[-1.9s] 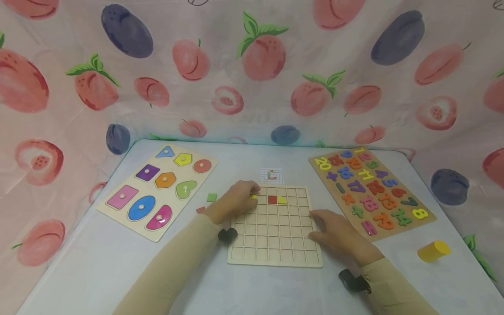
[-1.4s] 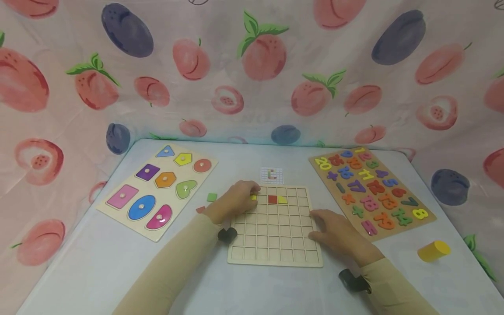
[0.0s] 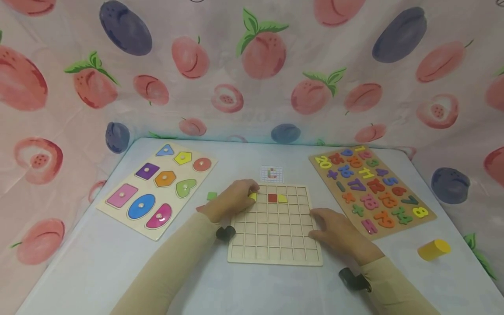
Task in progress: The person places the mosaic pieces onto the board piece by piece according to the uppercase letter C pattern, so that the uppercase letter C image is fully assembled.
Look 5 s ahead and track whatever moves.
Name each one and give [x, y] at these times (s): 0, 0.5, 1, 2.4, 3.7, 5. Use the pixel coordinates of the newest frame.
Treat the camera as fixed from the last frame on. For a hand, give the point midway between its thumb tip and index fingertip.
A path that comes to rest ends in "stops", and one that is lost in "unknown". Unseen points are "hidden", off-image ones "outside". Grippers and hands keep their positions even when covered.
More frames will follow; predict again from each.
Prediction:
left hand: [257, 195] [257, 195] [257, 196] [261, 195] [264, 195] [224, 196]

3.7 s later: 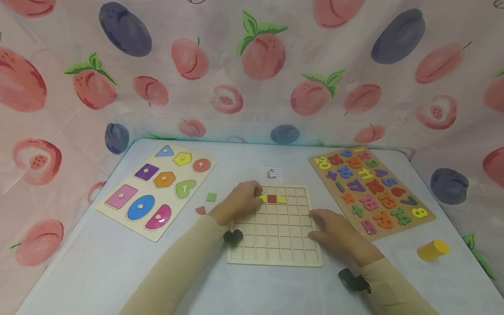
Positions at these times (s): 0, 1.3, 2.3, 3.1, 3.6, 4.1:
green square tile: hidden [227, 204] [228, 204] [230, 202] [241, 205] [252, 208]
left hand: [263, 195] [223, 196] [227, 203] [230, 200] [242, 203] [253, 205]

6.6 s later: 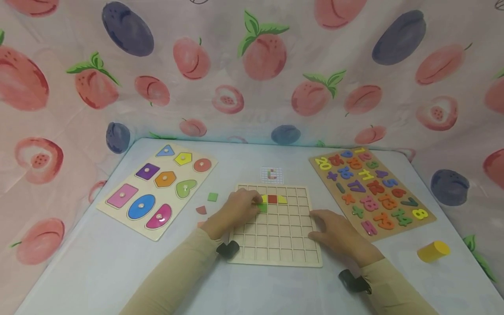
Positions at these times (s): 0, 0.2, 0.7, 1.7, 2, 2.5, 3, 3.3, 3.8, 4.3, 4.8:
green square tile: [213, 197] [213, 197] [213, 197] [213, 197] [213, 197] [213, 197] [213, 197] [213, 196] [213, 198] [218, 200] [226, 203]
left hand: [262, 205] [262, 205] [261, 205] [243, 197] [231, 194] [220, 194] [213, 195] [212, 196] [214, 197] [218, 198] [225, 203]

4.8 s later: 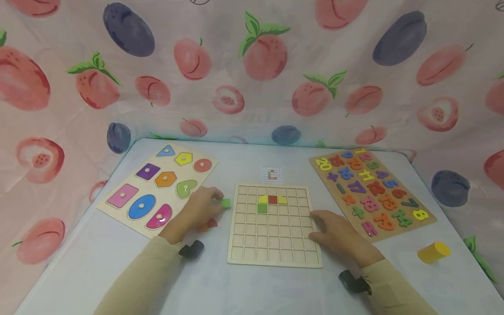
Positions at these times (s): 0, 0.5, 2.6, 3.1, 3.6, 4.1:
green square tile: [226, 203] [237, 210] [258, 218] [261, 217] stops
left hand: [225, 203] [237, 208] [256, 214] [260, 215] stops

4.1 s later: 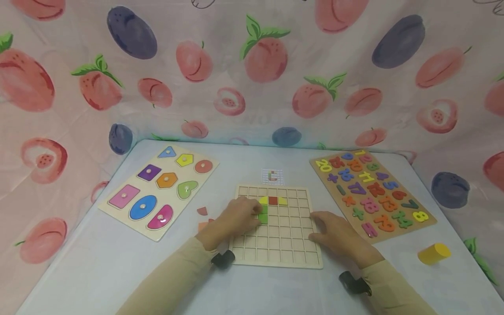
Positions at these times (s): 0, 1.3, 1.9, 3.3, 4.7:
red quarter-circle tile: [202, 211] [202, 211] [202, 211] [203, 211] [226, 217]
left hand: [262, 215] [226, 206] [215, 208] [208, 210] [231, 217]

